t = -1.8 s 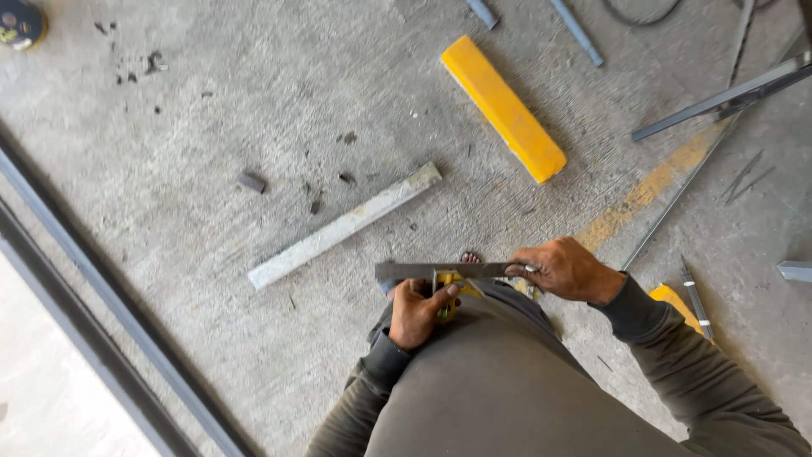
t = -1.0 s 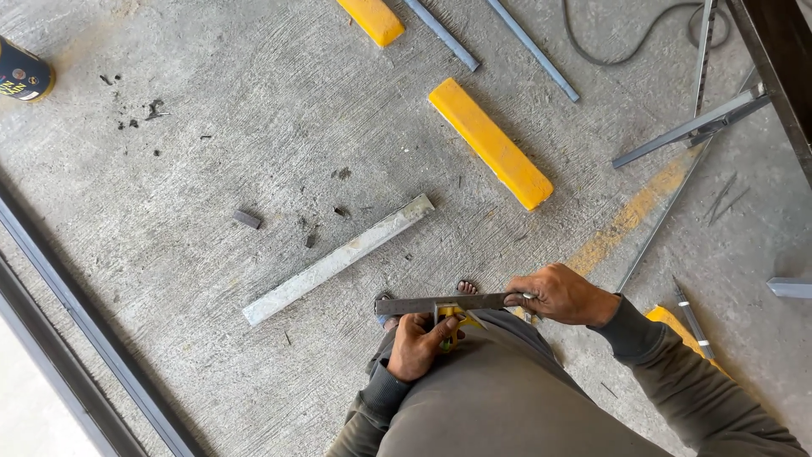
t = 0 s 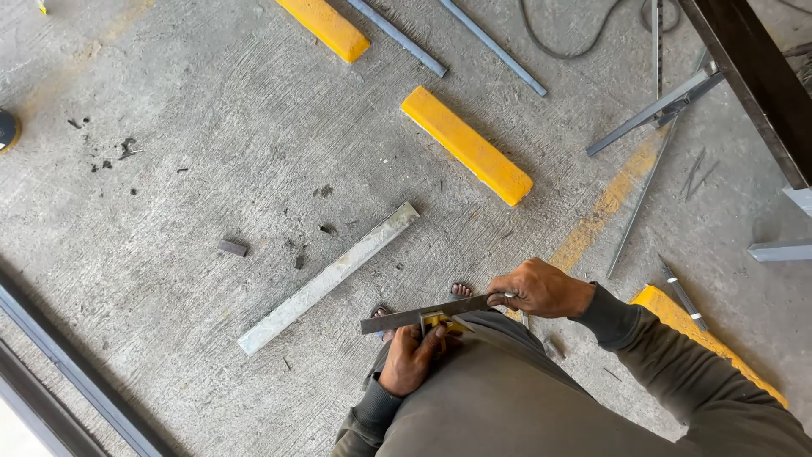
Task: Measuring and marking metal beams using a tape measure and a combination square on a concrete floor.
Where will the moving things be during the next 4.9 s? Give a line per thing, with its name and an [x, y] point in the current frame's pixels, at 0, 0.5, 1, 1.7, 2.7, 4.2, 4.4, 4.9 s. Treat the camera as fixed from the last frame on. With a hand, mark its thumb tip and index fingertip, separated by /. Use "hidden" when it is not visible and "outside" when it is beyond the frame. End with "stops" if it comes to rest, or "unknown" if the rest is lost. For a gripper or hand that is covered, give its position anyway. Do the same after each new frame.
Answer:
combination square with yellow head: [435, 314] [425, 287] [428, 299] [406, 265] [352, 333] [308, 339] [305, 345] [303, 345]
white chalk marker stick: [509, 294] [502, 281] [507, 294] [481, 224] [369, 314] hidden hidden hidden
left hand: [442, 328]/[443, 335] [445, 299]/[444, 321] [435, 309]/[435, 334] [400, 281]/[416, 296] [307, 349]/[330, 322] [251, 340]/[290, 346] [246, 349]/[288, 337] [256, 338]/[294, 357]
right hand: [492, 307]/[493, 302] [482, 286]/[489, 288] [484, 294]/[491, 299] [472, 230]/[462, 226] [361, 339]/[354, 330] [336, 322]/[337, 314] [328, 334]/[318, 308] [315, 338]/[317, 323]

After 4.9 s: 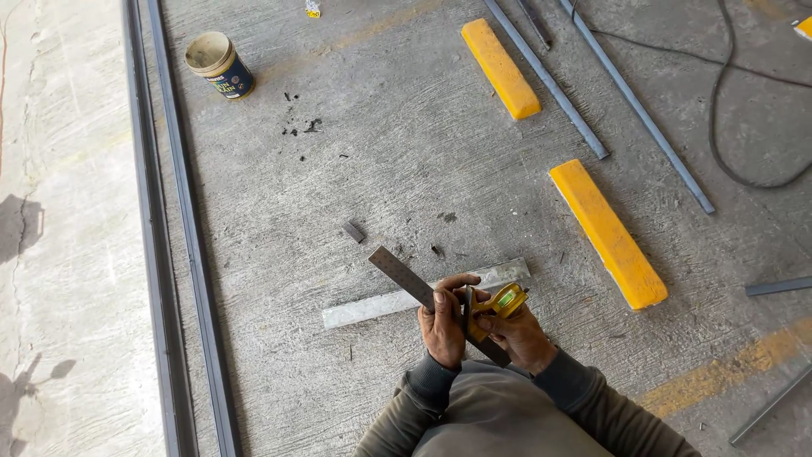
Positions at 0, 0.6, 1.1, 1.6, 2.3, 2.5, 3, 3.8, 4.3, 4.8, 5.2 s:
combination square with yellow head: [462, 316] [469, 297] [475, 340] [487, 289] [490, 320] [477, 320] [476, 312] [496, 336] [495, 336] [500, 340] [498, 359]
white chalk marker stick: hidden hidden hidden hidden hidden hidden [571, 313] [569, 366] [566, 363] [570, 369] [575, 376]
left hand: [436, 289]/[453, 322] [472, 292]/[477, 279] [484, 347]/[481, 344] [461, 308]/[461, 297] [466, 342]/[470, 355] [456, 347]/[464, 356] [450, 336]/[465, 343] [478, 355]/[490, 357] [491, 362]/[474, 362] [493, 365]/[491, 368] [501, 388]/[479, 388]
right hand: [469, 317]/[475, 305] [490, 303]/[485, 286] [513, 353]/[523, 333] [530, 331]/[529, 339] [597, 357]/[614, 382] [551, 299]/[561, 311] [534, 307]/[521, 297] [539, 361]/[539, 371] [541, 370]/[532, 363] [545, 375]/[538, 374] [549, 389]/[539, 382]

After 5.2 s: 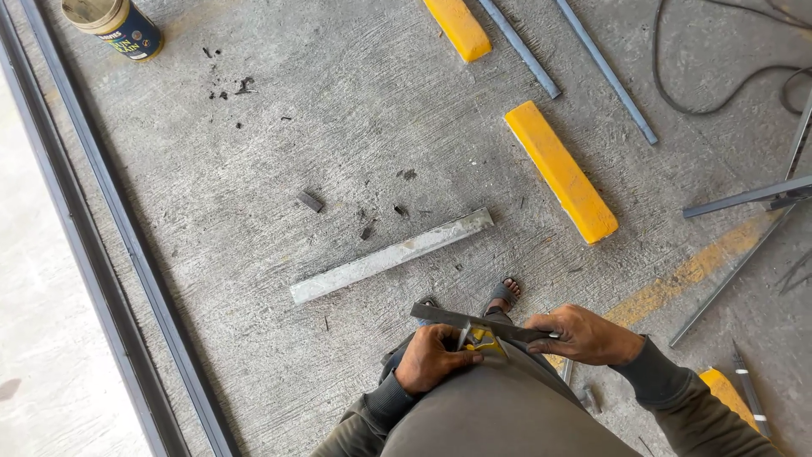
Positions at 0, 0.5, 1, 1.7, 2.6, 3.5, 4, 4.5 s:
combination square with yellow head: [478, 328] [477, 339] [479, 337] [481, 267] [469, 295] [442, 234] [483, 255] [494, 306]
white chalk marker stick: [553, 335] [554, 342] [557, 340] [545, 302] [543, 299] [450, 230] [464, 266] [475, 296]
left hand: [483, 357]/[462, 358] [482, 363]/[477, 346] [484, 363]/[480, 352] [457, 296]/[456, 298] [468, 320]/[463, 321] [433, 236]/[447, 222] [466, 250]/[466, 261] [483, 317]/[477, 307]
right hand: [530, 351]/[519, 344] [530, 361]/[518, 352] [533, 357]/[519, 347] [514, 309]/[515, 315] [514, 308]/[518, 313] [449, 226]/[449, 210] [488, 244]/[486, 207] [496, 313]/[485, 307]

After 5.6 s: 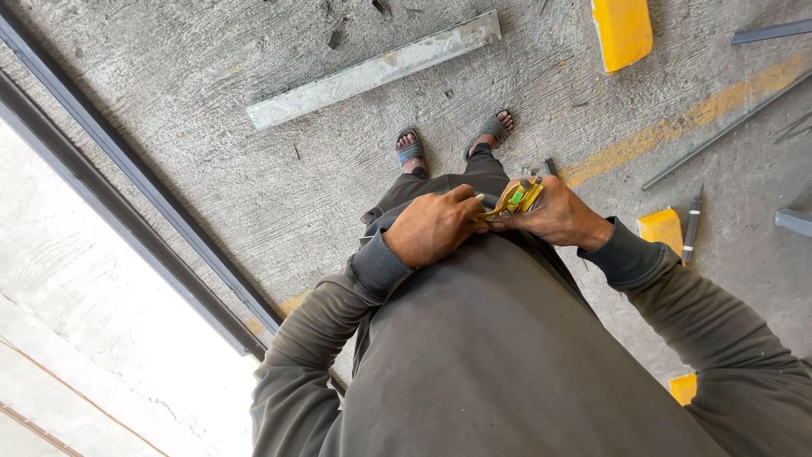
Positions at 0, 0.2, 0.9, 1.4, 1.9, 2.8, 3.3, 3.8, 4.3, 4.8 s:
combination square with yellow head: [505, 209] [505, 210] [508, 217] [499, 222] [525, 204] [517, 244] [514, 237] [471, 194] [490, 175] [482, 179]
white chalk marker stick: [480, 198] [480, 200] [484, 205] [450, 197] [413, 181] [416, 253] [399, 210] [371, 131] [507, 48] [472, 40]
left hand: [482, 225]/[475, 214] [484, 229]/[477, 216] [488, 231]/[479, 222] [468, 236]/[456, 216] [425, 214]/[430, 207] [427, 274]/[406, 282] [416, 243]/[390, 253] [391, 161]/[405, 170] [525, 88]/[503, 102] [493, 54]/[499, 70]
right hand: [492, 227]/[497, 217] [493, 233]/[496, 218] [497, 232]/[494, 220] [501, 236]/[500, 227] [538, 208]/[542, 205] [535, 247]/[527, 233] [512, 234]/[514, 223] [484, 188]/[487, 160] [507, 190]/[510, 173] [486, 196]/[486, 180]

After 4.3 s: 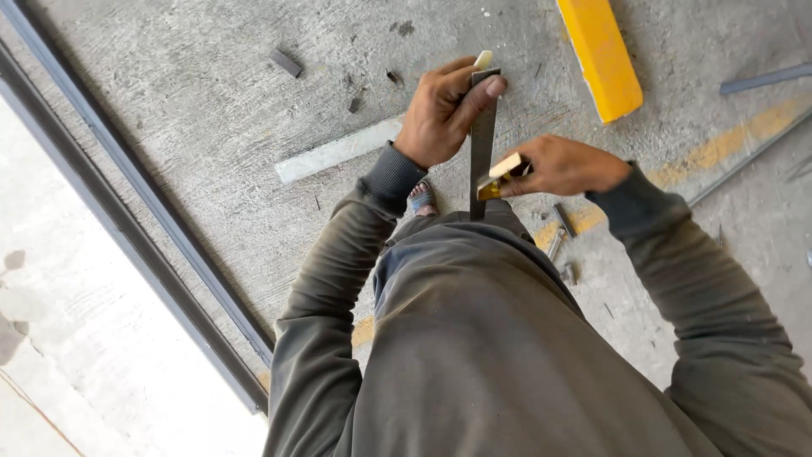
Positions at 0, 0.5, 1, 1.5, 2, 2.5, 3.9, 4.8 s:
combination square with yellow head: [483, 179] [480, 192] [487, 197] [488, 198] [489, 196] [492, 197] [522, 179] [530, 199]
white chalk marker stick: [482, 61] [461, 71] [509, 77] [514, 79] [519, 77] [527, 80] [584, 87] [479, 194]
left hand: [498, 88]/[485, 107] [478, 79]/[487, 96] [524, 86]/[528, 109] [530, 88]/[534, 112] [535, 87]/[536, 109] [542, 92]/[542, 116] [603, 122]/[571, 129] [492, 227]/[487, 212]
right hand: [504, 199]/[506, 187] [487, 211]/[486, 198] [491, 214]/[497, 211] [491, 213]/[496, 214] [487, 212]/[495, 199] [485, 212]/[498, 207] [486, 197]/[507, 202] [495, 224]/[494, 219]

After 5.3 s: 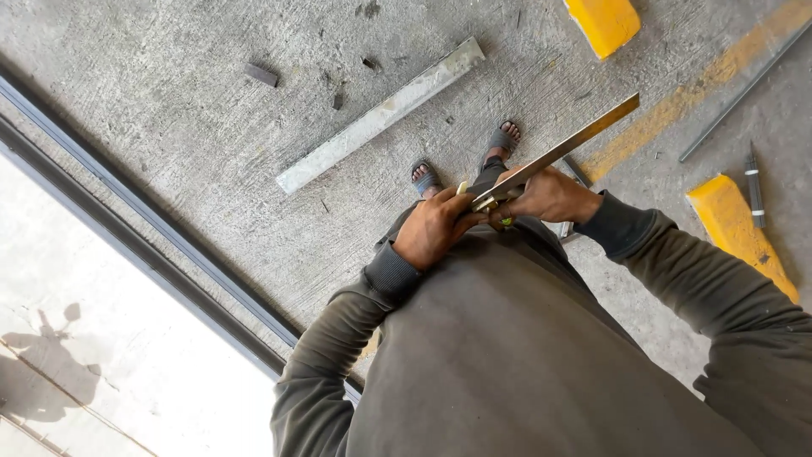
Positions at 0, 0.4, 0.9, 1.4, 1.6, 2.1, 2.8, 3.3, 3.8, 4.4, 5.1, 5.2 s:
combination square with yellow head: [514, 185] [514, 193] [511, 197] [517, 200] [531, 188] [626, 76] outside outside outside outside outside outside
white chalk marker stick: [462, 189] [462, 194] [459, 199] [463, 202] [481, 184] [567, 69] outside outside outside outside outside outside
left hand: [484, 217]/[476, 202] [483, 222]/[475, 206] [483, 227]/[474, 208] [484, 229]/[477, 211] [497, 216]/[490, 198] [580, 107]/[573, 91] outside outside outside outside outside outside
right hand: [485, 218]/[493, 206] [486, 220]/[486, 213] [493, 219]/[501, 219] [492, 224]/[487, 212] [505, 222]/[498, 202] [589, 107]/[597, 102] outside outside outside outside outside outside

